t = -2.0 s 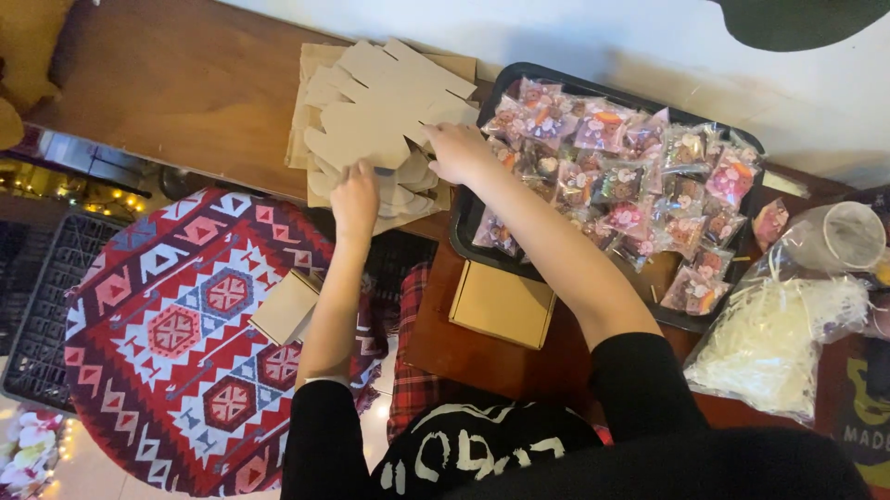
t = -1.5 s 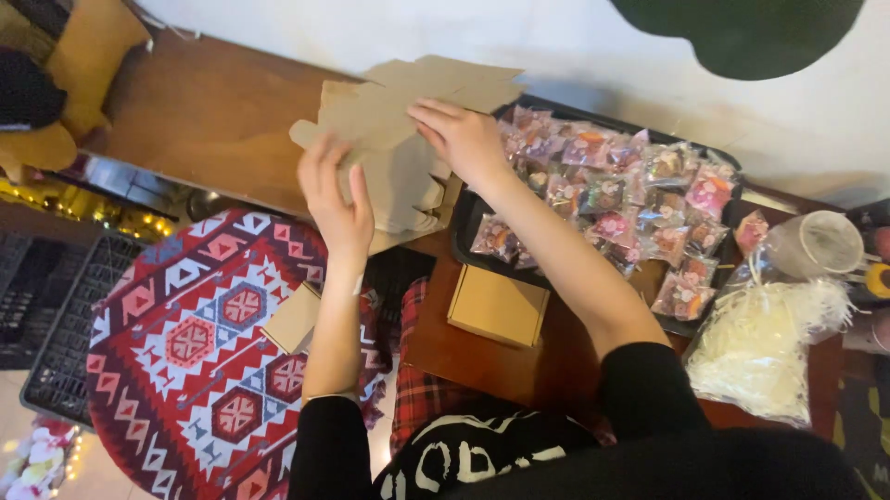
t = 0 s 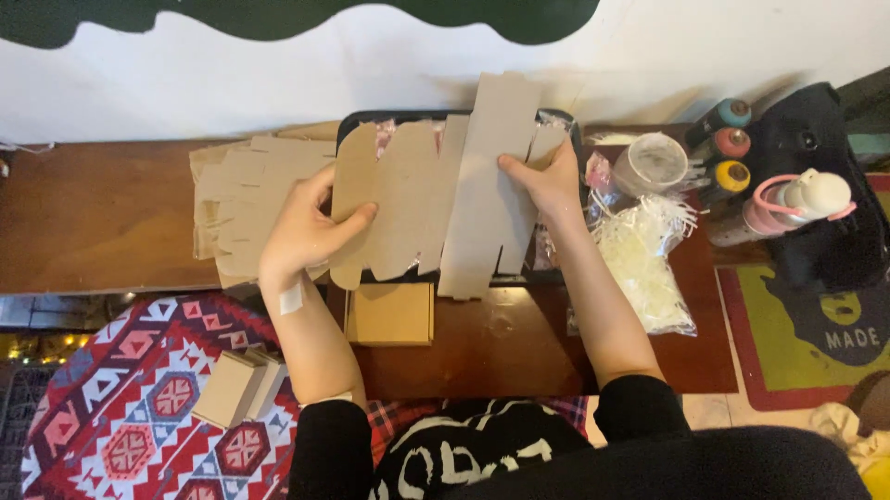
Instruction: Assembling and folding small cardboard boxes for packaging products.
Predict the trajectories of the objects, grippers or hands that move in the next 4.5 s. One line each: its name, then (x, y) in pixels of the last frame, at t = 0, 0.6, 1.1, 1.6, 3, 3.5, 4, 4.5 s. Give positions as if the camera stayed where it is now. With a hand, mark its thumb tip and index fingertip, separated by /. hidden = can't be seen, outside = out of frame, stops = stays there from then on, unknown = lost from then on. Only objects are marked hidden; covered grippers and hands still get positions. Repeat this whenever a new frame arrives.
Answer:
flat die-cut cardboard box blank: (448, 192) (453, 194) (457, 192) (457, 216) (393, 168) (395, 162) (407, 165) (439, 169)
left hand: (371, 211)/(373, 172) (359, 176)/(356, 151) (364, 174)/(360, 145) (469, 196)/(446, 136) (362, 154)/(267, 120) (361, 150)/(272, 129) (364, 155)/(280, 131) (392, 160)/(303, 132)
right hand: (500, 162)/(527, 131) (591, 145)/(554, 156) (545, 141)/(515, 136) (517, 186)/(504, 180) (511, 233)/(510, 240) (527, 226)/(529, 219) (522, 233)/(528, 233) (504, 196)/(519, 195)

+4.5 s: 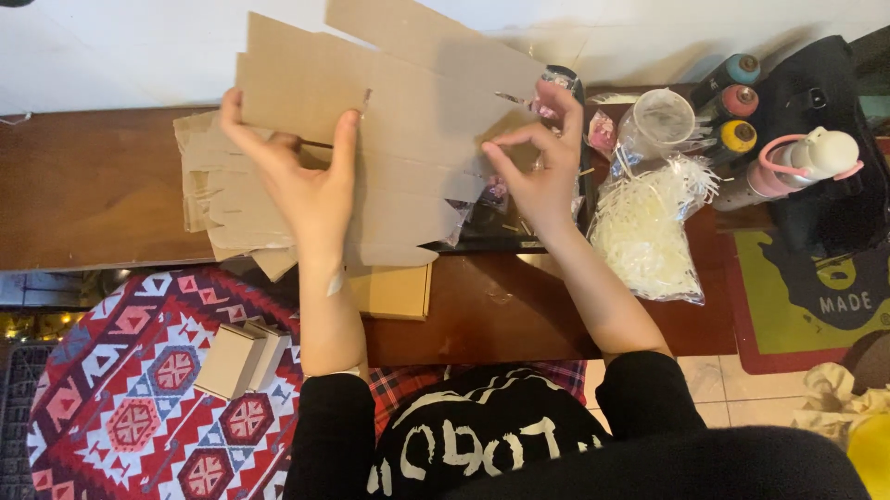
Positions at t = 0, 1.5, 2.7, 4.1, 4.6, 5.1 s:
flat die-cut cardboard box blank: (406, 125) (444, 126) (437, 147) (467, 125) (464, 119) (461, 129)
left hand: (349, 118)/(236, 92) (405, 136)/(328, 112) (371, 119)/(303, 85) (372, 119)/(357, 114) (399, 129)/(381, 128) (382, 116)/(369, 124)
right hand: (485, 150)/(502, 148) (507, 145)/(566, 65) (606, 93)/(535, 99) (588, 99)/(584, 76) (617, 100)/(571, 54) (591, 124)/(559, 65)

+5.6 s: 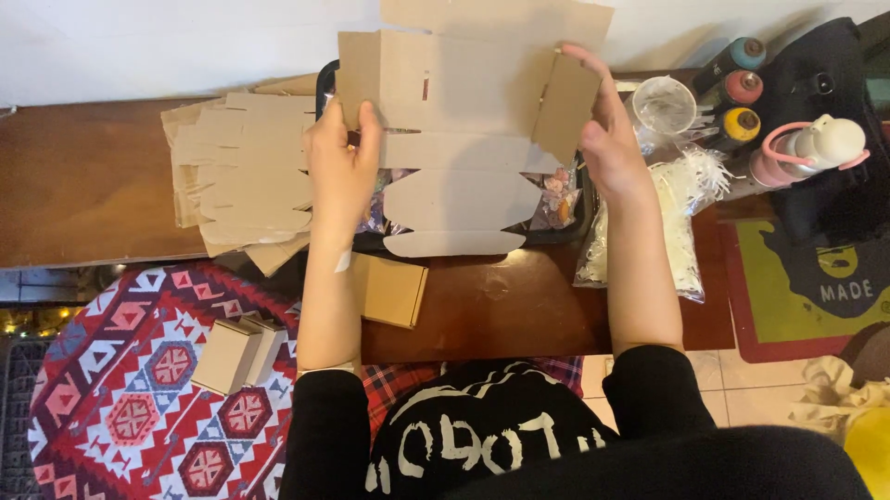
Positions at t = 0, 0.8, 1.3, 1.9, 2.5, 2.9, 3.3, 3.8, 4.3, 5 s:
flat die-cut cardboard box blank: (470, 122) (488, 127) (476, 125) (479, 129) (486, 141) (482, 135) (469, 114) (456, 124) (460, 120) (483, 134)
left hand: (370, 105)/(367, 109) (431, 160)/(410, 96) (435, 126)/(396, 122) (407, 117)/(403, 121) (425, 132)/(423, 116) (423, 125)/(418, 112) (397, 119)/(392, 89) (391, 117)/(369, 68) (400, 132)/(367, 77) (424, 150)/(406, 97)
right hand: (587, 130)/(571, 55) (532, 147)/(572, 76) (516, 170)/(559, 88) (541, 133)/(545, 93) (535, 125)/(549, 119) (533, 123)/(537, 102) (552, 142)/(563, 48) (566, 122)/(560, 61) (595, 111)/(576, 73) (554, 106)/(561, 105)

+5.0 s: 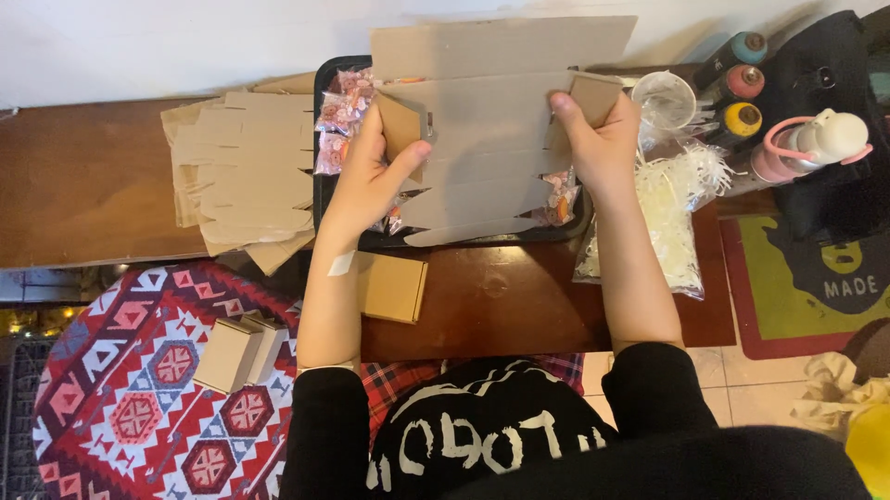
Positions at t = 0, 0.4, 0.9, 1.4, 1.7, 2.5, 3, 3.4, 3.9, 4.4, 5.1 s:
left hand: (424, 145)/(406, 92) (418, 157)/(392, 87) (436, 128)/(376, 75) (408, 119)/(362, 81) (458, 136)/(399, 60) (412, 145)/(410, 137) (420, 138)/(414, 142) (407, 133)/(416, 139) (429, 128)/(406, 102) (458, 160)/(385, 70) (368, 107)/(377, 82)
right hand: (557, 99)/(564, 98) (567, 89)/(569, 88) (541, 112)/(560, 93) (529, 130)/(548, 98) (524, 132)/(536, 106) (549, 105)/(555, 99) (565, 99)/(545, 101) (572, 96)/(546, 97) (549, 108)/(537, 94) (510, 139)/(553, 63) (591, 101)/(604, 26)

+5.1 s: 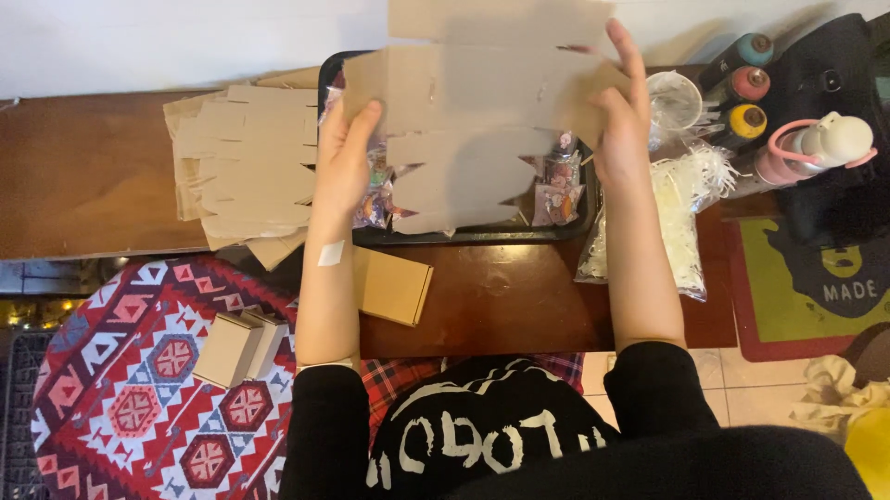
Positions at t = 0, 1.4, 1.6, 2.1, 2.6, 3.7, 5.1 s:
flat die-cut cardboard box blank: (476, 118) (501, 157) (496, 167) (485, 183) (473, 222) (444, 171) (430, 174)
left hand: (372, 104)/(381, 79) (362, 111)/(379, 70) (397, 134)/(389, 67) (428, 158)/(400, 141) (441, 178)/(419, 80) (398, 120)/(390, 84) (380, 123)/(369, 71)
right hand: (596, 101)/(610, 25) (596, 102)/(631, 20) (581, 109)/(599, 30) (553, 117)/(538, 64) (508, 142)/(496, 90) (475, 155)/(513, 96) (507, 154)/(528, 114)

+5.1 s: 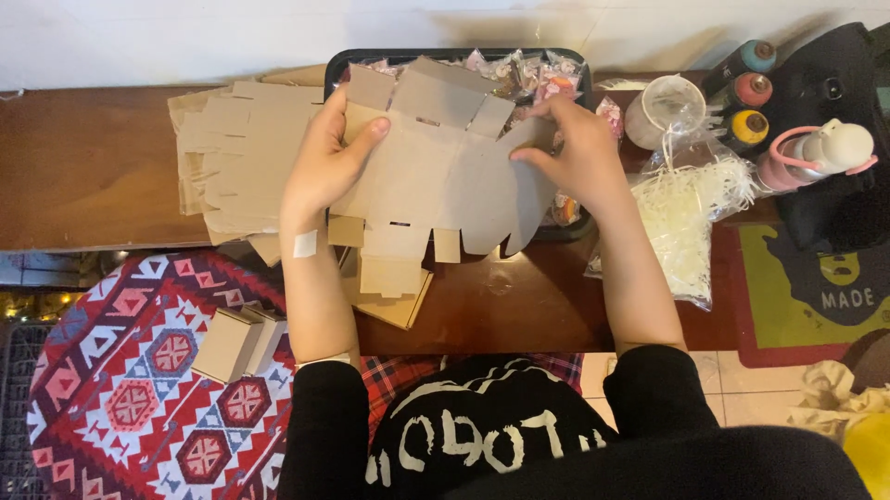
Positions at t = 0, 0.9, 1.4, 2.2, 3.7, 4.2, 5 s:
flat die-cut cardboard box blank: (434, 174) (436, 163) (428, 118) (430, 147) (417, 120) (410, 111) (443, 128)
left hand: (385, 121)/(375, 70) (382, 107)/(376, 78) (323, 81)/(318, 50) (356, 102)/(339, 58) (310, 82)/(301, 48) (286, 82)/(268, 45) (352, 95)/(334, 58)
right hand: (511, 155)/(533, 116) (520, 131)/(530, 127) (493, 204)/(496, 134) (509, 197)/(505, 172) (572, 181)/(560, 145) (561, 169)/(560, 131) (565, 103)/(568, 68)

